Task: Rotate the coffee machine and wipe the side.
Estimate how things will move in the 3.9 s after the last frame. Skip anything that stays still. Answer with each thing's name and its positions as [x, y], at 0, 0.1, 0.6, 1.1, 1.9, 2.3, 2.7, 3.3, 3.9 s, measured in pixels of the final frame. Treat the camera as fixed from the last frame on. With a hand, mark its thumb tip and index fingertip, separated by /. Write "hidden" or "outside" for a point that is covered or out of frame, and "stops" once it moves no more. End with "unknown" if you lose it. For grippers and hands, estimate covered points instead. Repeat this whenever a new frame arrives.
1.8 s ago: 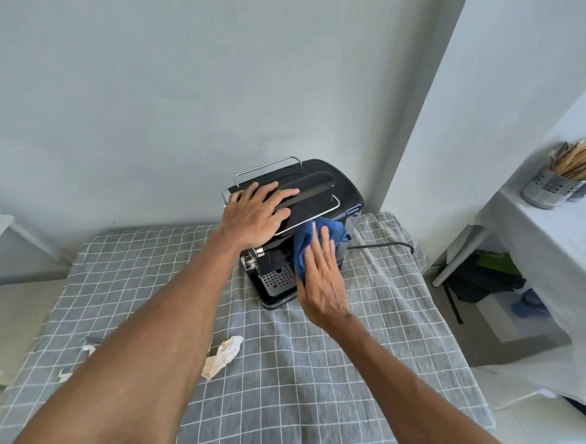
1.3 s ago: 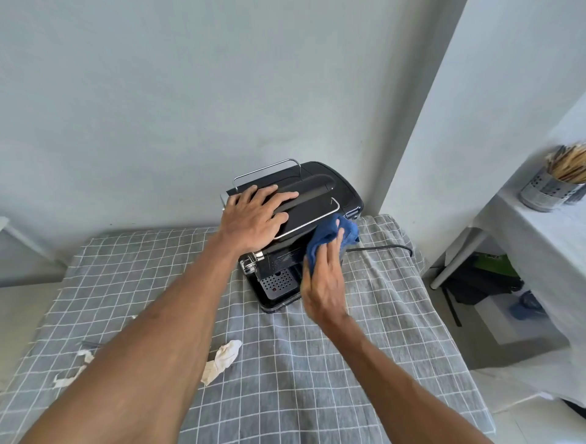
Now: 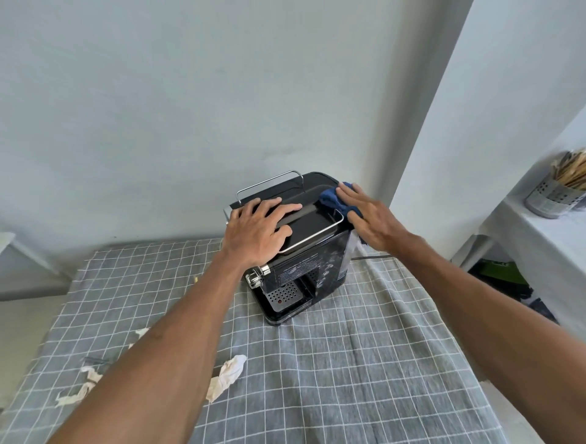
blue denim cloth: [339, 202] [339, 205] [331, 250] [289, 280] [345, 256] [339, 262] [338, 256] [335, 275] [320, 270]
right hand: [351, 212]/[340, 191] [352, 223]/[341, 198] [305, 271]/[318, 239] [260, 298]/[285, 268] [328, 249]/[336, 241] [326, 248]/[339, 244] [320, 251]/[344, 237] [327, 268]/[359, 255] [298, 273]/[323, 256]

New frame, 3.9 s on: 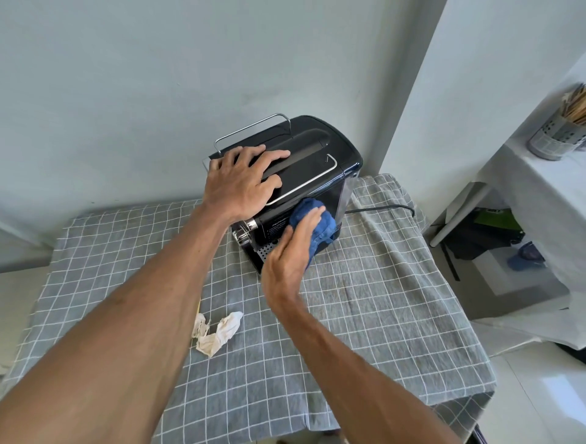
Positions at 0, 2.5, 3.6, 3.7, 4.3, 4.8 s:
blue denim cloth: [313, 223] [333, 221] [329, 255] [329, 257] [305, 269] [311, 261]
right hand: [290, 227]/[316, 208] [320, 223]/[338, 205] [297, 274]/[324, 249] [309, 284]/[317, 250] [326, 276]/[316, 263] [289, 268]/[292, 248]

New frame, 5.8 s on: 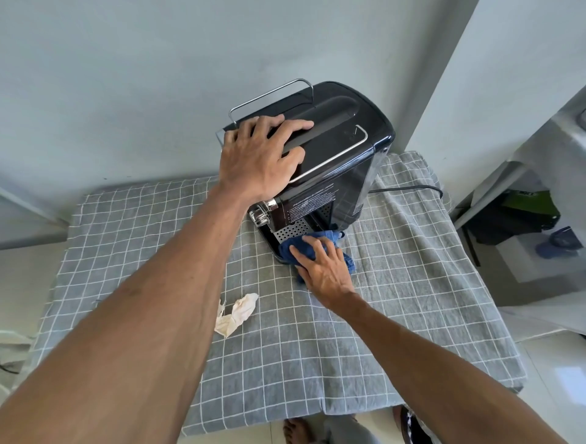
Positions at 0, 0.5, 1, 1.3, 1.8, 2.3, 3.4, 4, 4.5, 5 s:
blue denim cloth: [316, 251] [322, 252] [327, 252] [327, 251] [324, 250] [329, 244] [323, 249] [322, 246] [322, 246] [317, 247]
right hand: [299, 265]/[296, 245] [303, 251]/[306, 239] [315, 269]/[310, 233] [302, 257]/[312, 232] [307, 240]/[309, 229] [300, 247]/[308, 226] [308, 248]/[306, 236] [304, 232]/[304, 233] [309, 242]/[306, 225] [307, 238]/[306, 225]

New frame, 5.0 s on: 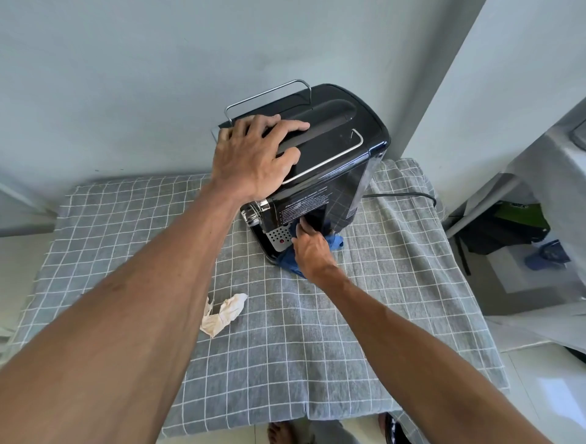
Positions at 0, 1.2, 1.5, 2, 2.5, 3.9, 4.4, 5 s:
blue denim cloth: [309, 250] [307, 251] [316, 249] [303, 258] [316, 251] [353, 181] [342, 95] [334, 94]
left hand: [291, 149]/[303, 123] [291, 148]/[303, 123] [290, 148]/[302, 123] [289, 149]/[302, 124] [289, 148]/[302, 124] [288, 148]/[302, 121] [284, 146]/[282, 116] [285, 144]/[282, 115]
right hand: [299, 241]/[299, 227] [301, 256]/[300, 242] [313, 255]/[310, 237] [290, 278]/[279, 262] [307, 268]/[296, 251] [368, 163]/[372, 145] [334, 138]/[322, 114] [327, 133]/[321, 112]

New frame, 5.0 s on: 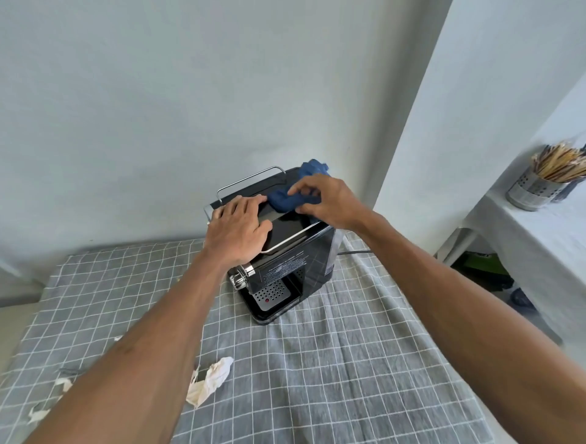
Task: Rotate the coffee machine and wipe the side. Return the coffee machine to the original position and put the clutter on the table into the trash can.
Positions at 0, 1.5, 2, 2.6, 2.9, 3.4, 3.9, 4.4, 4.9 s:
black coffee machine: [279, 243] [279, 243] [279, 243] [279, 243] [279, 243] [283, 238] [281, 241] [303, 225] [317, 233]
blue denim cloth: [299, 189] [274, 285] [315, 306] [315, 358] stops
left hand: [266, 219]/[263, 195] [264, 217]/[262, 194] [265, 217]/[262, 195] [268, 221]/[263, 196] [249, 207]/[252, 199] [233, 197]/[249, 190] [220, 204]/[240, 190] [246, 205]/[255, 187] [275, 213]/[273, 186]
right hand: [299, 209]/[294, 193] [275, 299]/[268, 281] [324, 331]/[312, 318] [297, 298]/[307, 270] [280, 242]/[303, 233] [269, 242]/[303, 221] [299, 234]/[318, 208] [341, 212]/[338, 183] [360, 213]/[347, 187]

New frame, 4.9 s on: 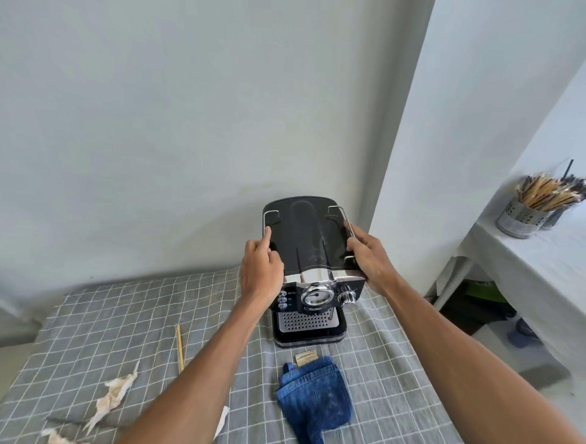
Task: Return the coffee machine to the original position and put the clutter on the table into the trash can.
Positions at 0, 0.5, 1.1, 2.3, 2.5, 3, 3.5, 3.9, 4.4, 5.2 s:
crumpled white tissue: [223, 419] [223, 419] [223, 419] [223, 419] [223, 419] [223, 419] [193, 443] [200, 408] [197, 378] [155, 407]
small stained crumpled tissue: [178, 423] [178, 423] [178, 423] [178, 423] [178, 423] [178, 423] [167, 429] [190, 392] [184, 364] [130, 387]
crumpled whitish tissue wad: hidden hidden hidden outside outside outside [144, 436] [79, 425] [65, 431] [74, 407]
long twisted beige tissue: [57, 438] [57, 438] [57, 438] [57, 438] [57, 438] [57, 438] [57, 438] [57, 438] outside outside
yellow bendy straw: [180, 348] [180, 348] [180, 348] [180, 348] [180, 348] [180, 348] [180, 348] [180, 348] [176, 364] [117, 386]
left hand: [267, 249]/[266, 224] [274, 249]/[270, 224] [274, 249]/[269, 225] [277, 371]/[270, 354] [265, 378]/[257, 363] [156, 418]/[146, 391] outside/[133, 403] [78, 433]/[83, 431] outside/[52, 441] [77, 424]/[62, 414]
right hand: [350, 247]/[336, 223] [358, 239]/[348, 217] [357, 237]/[347, 216] [328, 381]/[334, 352] [307, 383]/[308, 355] [190, 437]/[202, 391] outside/[173, 420] [190, 406]/[188, 403] [170, 373]/[186, 356] [110, 408]/[118, 389]

